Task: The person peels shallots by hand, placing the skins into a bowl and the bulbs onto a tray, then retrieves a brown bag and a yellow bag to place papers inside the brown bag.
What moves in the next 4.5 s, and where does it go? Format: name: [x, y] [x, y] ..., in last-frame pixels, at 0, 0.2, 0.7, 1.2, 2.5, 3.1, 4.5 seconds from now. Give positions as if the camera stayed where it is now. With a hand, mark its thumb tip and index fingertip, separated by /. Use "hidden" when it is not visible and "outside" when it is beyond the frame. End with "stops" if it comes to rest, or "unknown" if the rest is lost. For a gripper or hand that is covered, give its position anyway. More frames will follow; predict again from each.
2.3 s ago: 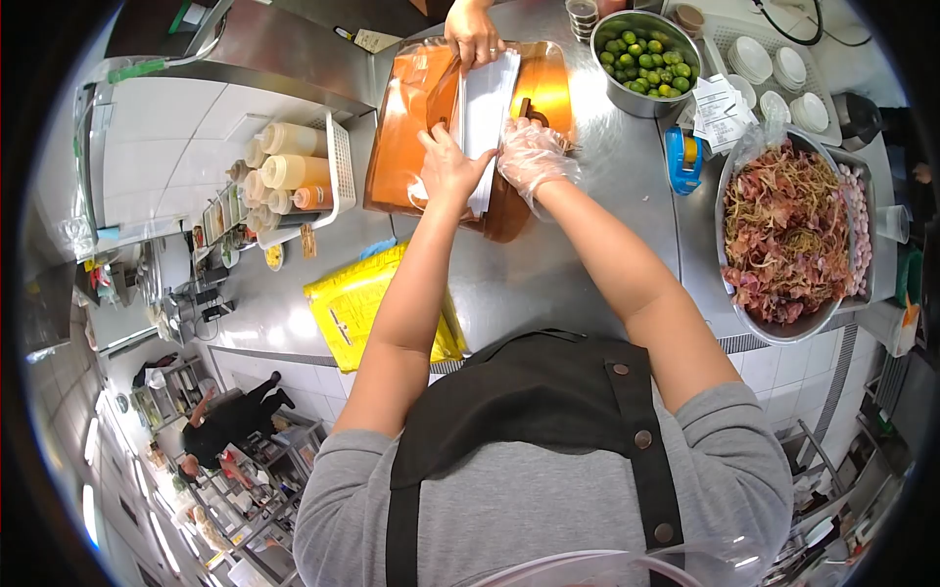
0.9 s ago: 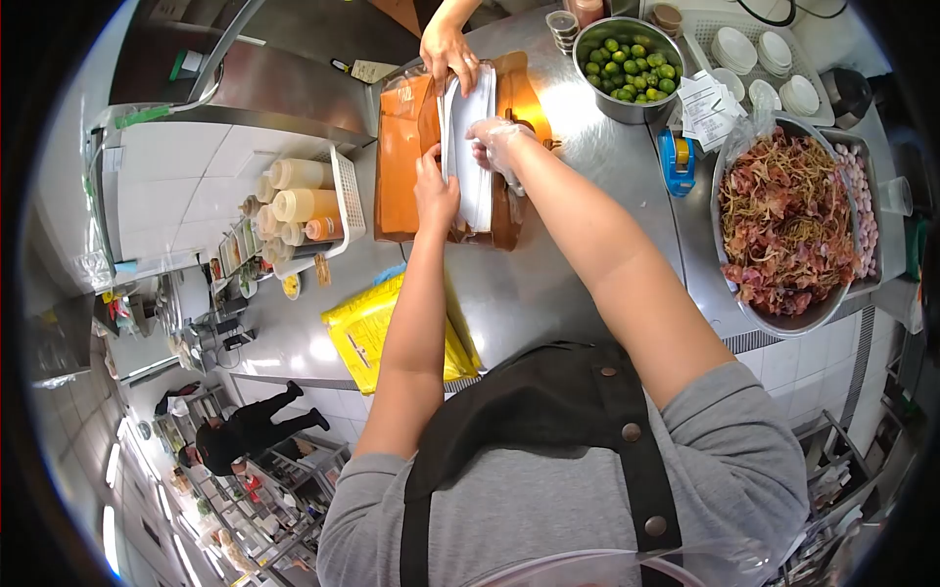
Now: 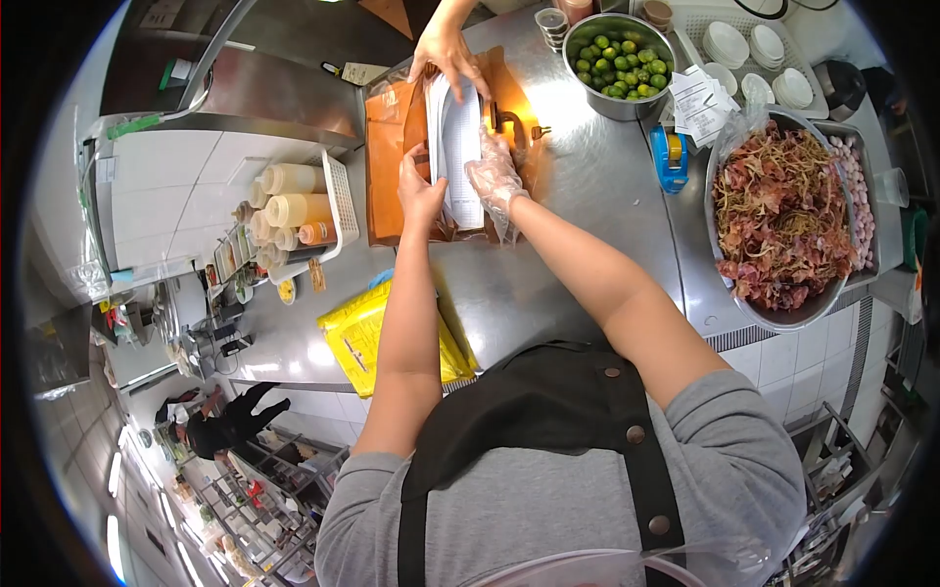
brown leather bag: [416, 158] [415, 154] [421, 148] [435, 154] [429, 161] stops
stack of white papers: [457, 151] [452, 150] [433, 149] outside stops
left hand: [440, 173]/[420, 143] [439, 173]/[418, 144] [439, 173]/[412, 143] [465, 266]/[434, 232] [368, 528]/[366, 522] [392, 425]/[394, 405] [381, 288]/[377, 283]
right hand: [468, 162]/[479, 125] [471, 160]/[494, 119] [467, 195]/[441, 162] [519, 222]/[509, 192] [380, 388]/[358, 372] [482, 373]/[475, 351] [505, 200]/[531, 169]

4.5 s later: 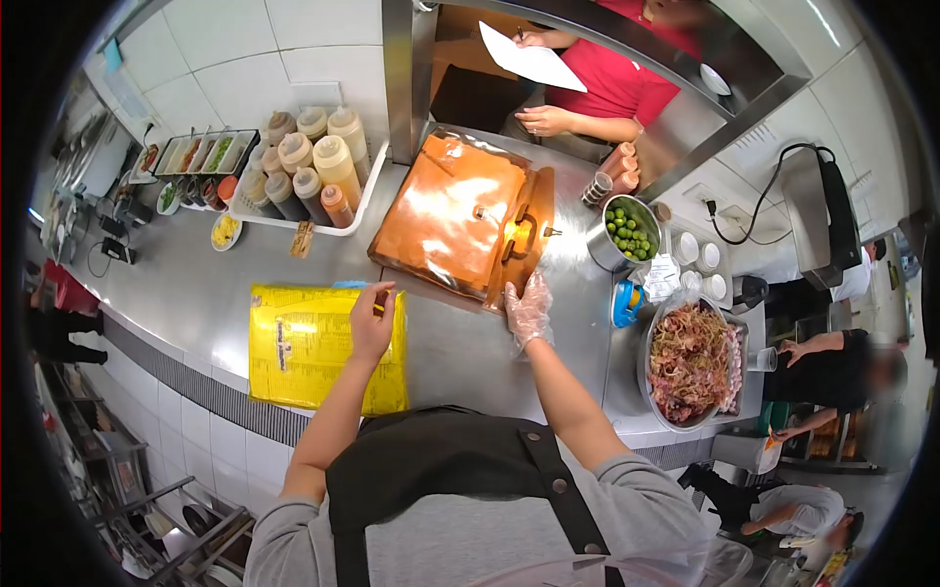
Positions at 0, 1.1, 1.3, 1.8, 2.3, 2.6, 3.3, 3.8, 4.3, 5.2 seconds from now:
brown leather bag: [463, 217] [463, 217] [463, 217] [463, 217] [463, 217] [463, 217] [459, 222] [460, 237] stops
left hand: [393, 291]/[391, 284] [411, 301]/[411, 295] [411, 301]/[411, 295] [411, 301]/[411, 296] [410, 302]/[410, 296] [410, 302]/[410, 296] [410, 303]/[411, 297] [346, 281]/[344, 275] [151, 298]/[146, 285] [389, 293]/[389, 288]
right hand: [508, 281]/[535, 269] [513, 279]/[532, 269] [514, 279]/[533, 269] [512, 279]/[531, 268] [513, 280]/[532, 267] [515, 272]/[535, 264] [526, 248]/[533, 256] [527, 274]/[529, 285] [530, 279]/[535, 286] [535, 280]/[535, 284]

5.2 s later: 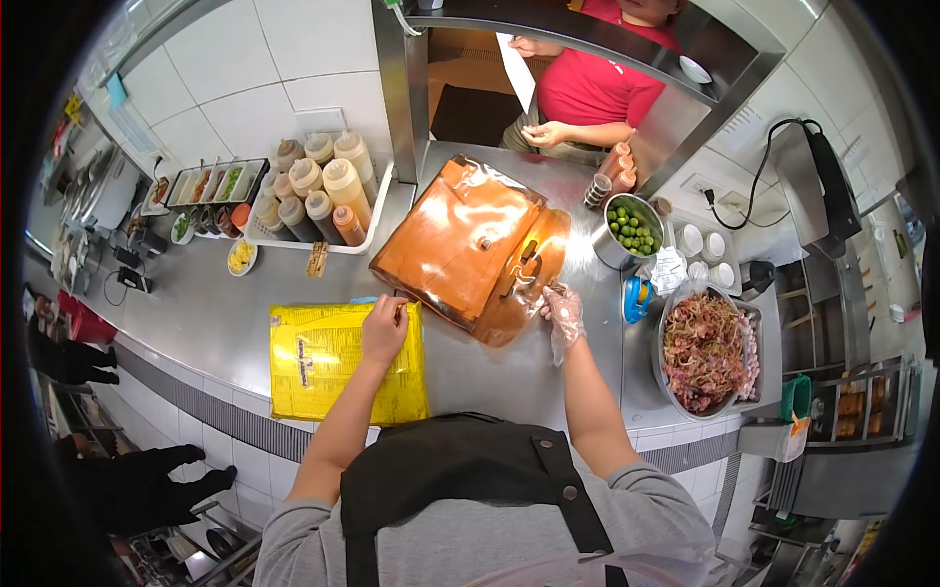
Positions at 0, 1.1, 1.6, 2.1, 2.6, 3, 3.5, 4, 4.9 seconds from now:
right hand: [545, 283]/[545, 287] [525, 261]/[527, 251] [527, 270]/[529, 263] [538, 271]/[538, 261] [537, 274]/[534, 263] [545, 288]/[543, 274] [545, 288]/[543, 271] [539, 186]/[543, 181] [528, 246]/[525, 237]

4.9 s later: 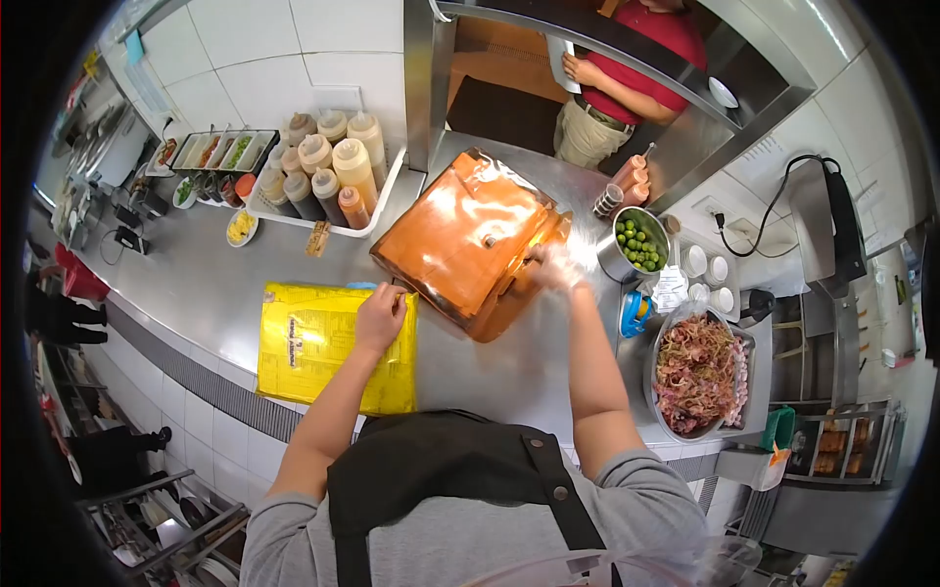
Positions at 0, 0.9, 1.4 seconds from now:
right hand: [534, 249]/[532, 240] [533, 292]/[543, 270] [547, 272]/[545, 274]

